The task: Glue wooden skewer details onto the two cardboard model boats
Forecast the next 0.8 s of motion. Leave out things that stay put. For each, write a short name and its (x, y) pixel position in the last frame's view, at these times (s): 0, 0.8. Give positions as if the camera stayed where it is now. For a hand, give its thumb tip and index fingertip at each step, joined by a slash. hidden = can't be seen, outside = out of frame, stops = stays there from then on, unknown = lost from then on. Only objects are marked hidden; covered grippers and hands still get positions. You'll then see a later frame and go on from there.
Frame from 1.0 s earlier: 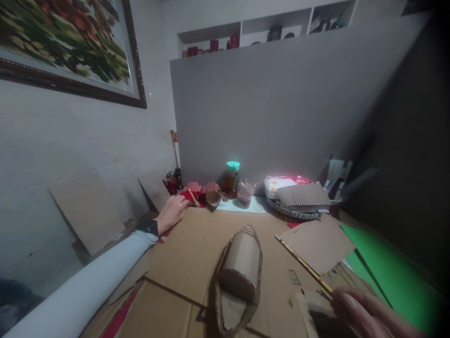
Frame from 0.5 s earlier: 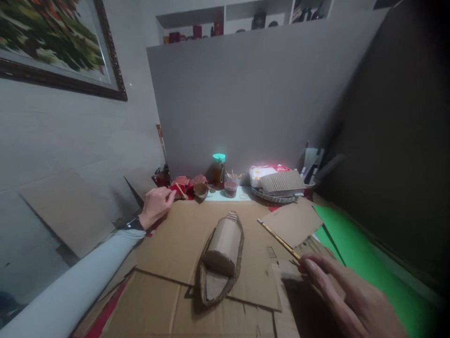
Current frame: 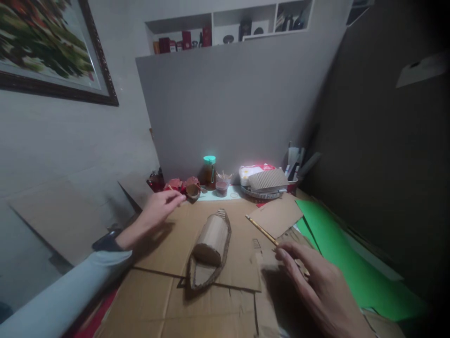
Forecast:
left hand: (185, 199)/(183, 200) (202, 255)/(201, 236)

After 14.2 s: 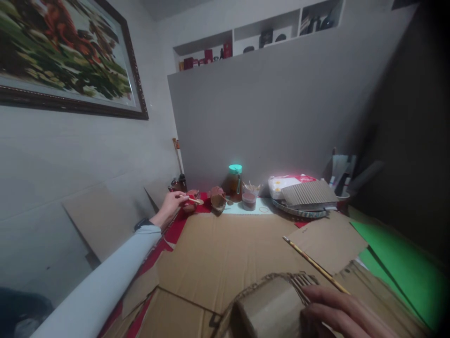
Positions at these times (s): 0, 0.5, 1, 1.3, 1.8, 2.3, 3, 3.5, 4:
red model boat with wooden oar: (191, 201) (181, 206) (204, 205) (315, 295) (334, 304) (339, 306) (349, 310) (354, 310) (344, 307)
left hand: (189, 193)/(189, 192) (176, 194)/(179, 192) (187, 207)/(185, 213) outside outside outside outside outside (301, 336)/outside

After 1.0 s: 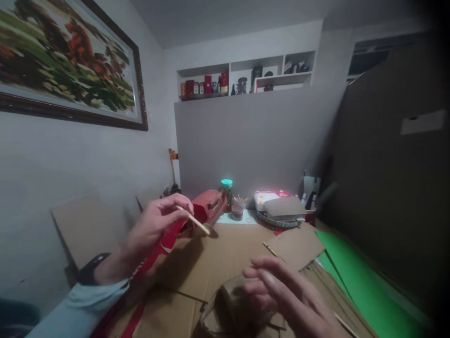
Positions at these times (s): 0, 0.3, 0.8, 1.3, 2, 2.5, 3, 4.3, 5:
red model boat with wooden oar: (204, 210) (263, 257) (276, 267) (278, 267) (283, 269) (284, 267) (281, 268) stops
left hand: (192, 211)/(190, 215) (239, 272)/(238, 278) (254, 296)/(261, 306) (255, 297)/(262, 305) (251, 294)/(266, 314) (258, 289)/(272, 309) (256, 282)/(267, 304) (250, 305)/(266, 318) (258, 315)/(265, 316)
right hand: (265, 267)/(254, 263) (278, 278)/(245, 267) (275, 310)/(250, 277) (283, 318)/(253, 271) (287, 334)/(255, 269) (281, 323)/(258, 275) (274, 318)/(258, 277) (279, 319)/(251, 268) (274, 312)/(254, 271)

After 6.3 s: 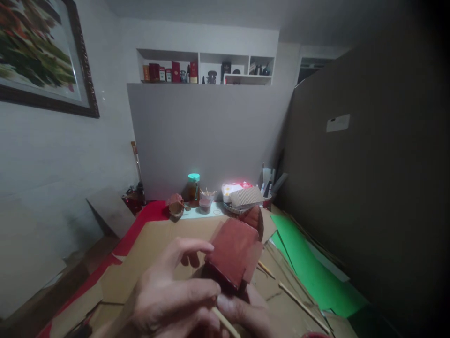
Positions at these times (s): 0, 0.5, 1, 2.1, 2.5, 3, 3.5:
red model boat with wooden oar: (233, 255) (232, 256) (229, 255) (222, 259) (196, 245) (179, 235) (173, 227)
left hand: (209, 304)/(220, 296) (210, 304)/(219, 250) (205, 246)/(206, 229) (215, 268)/(210, 217) (191, 253)/(181, 211) (174, 240)/(170, 207) (170, 239)/(151, 203)

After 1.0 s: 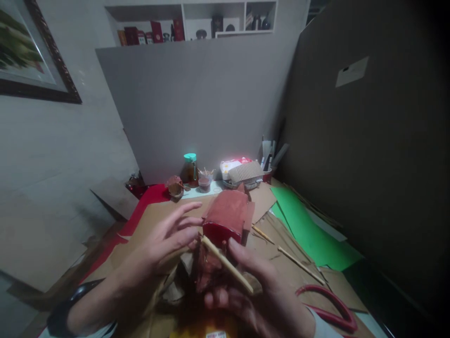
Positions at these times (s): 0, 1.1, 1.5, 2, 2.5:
red model boat with wooden oar: (225, 225) (216, 229) (190, 219) (172, 211) (164, 204)
left hand: (199, 219)/(202, 204) (209, 238)/(204, 191) (184, 226)/(173, 188) (166, 216)/(161, 185) (160, 214)/(138, 182)
right hand: (227, 236)/(198, 250) (231, 242)/(198, 293) (216, 258)/(217, 241) (227, 244)/(229, 233) (194, 271)/(192, 258)

